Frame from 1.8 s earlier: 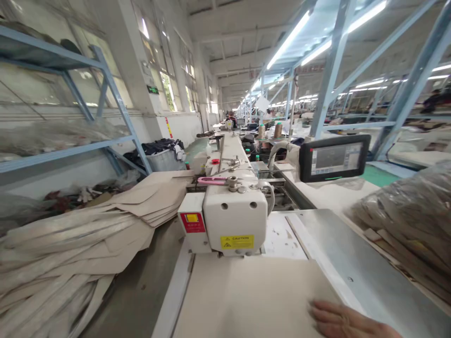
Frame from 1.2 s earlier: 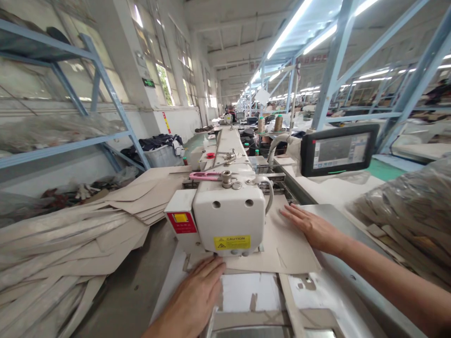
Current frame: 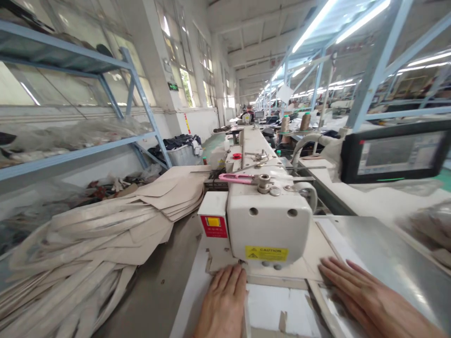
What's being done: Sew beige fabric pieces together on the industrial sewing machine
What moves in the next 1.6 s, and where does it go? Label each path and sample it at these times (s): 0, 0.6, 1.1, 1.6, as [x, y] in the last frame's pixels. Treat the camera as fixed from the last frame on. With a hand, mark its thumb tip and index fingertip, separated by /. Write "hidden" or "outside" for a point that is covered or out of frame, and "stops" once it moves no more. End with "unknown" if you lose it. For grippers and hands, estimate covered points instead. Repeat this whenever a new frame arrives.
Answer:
right hand: [339, 295]/[319, 272] [343, 314]/[320, 279] [305, 305]/[298, 271] [320, 308]/[310, 274]

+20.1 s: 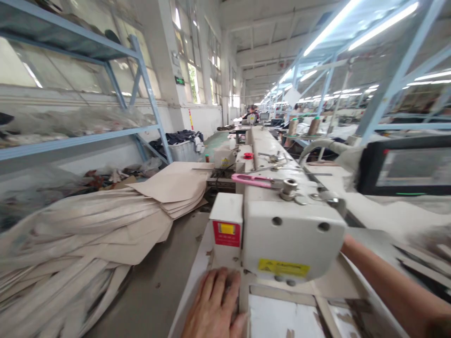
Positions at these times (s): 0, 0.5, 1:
beige fabric panel: [289, 268] [278, 266] [275, 265]

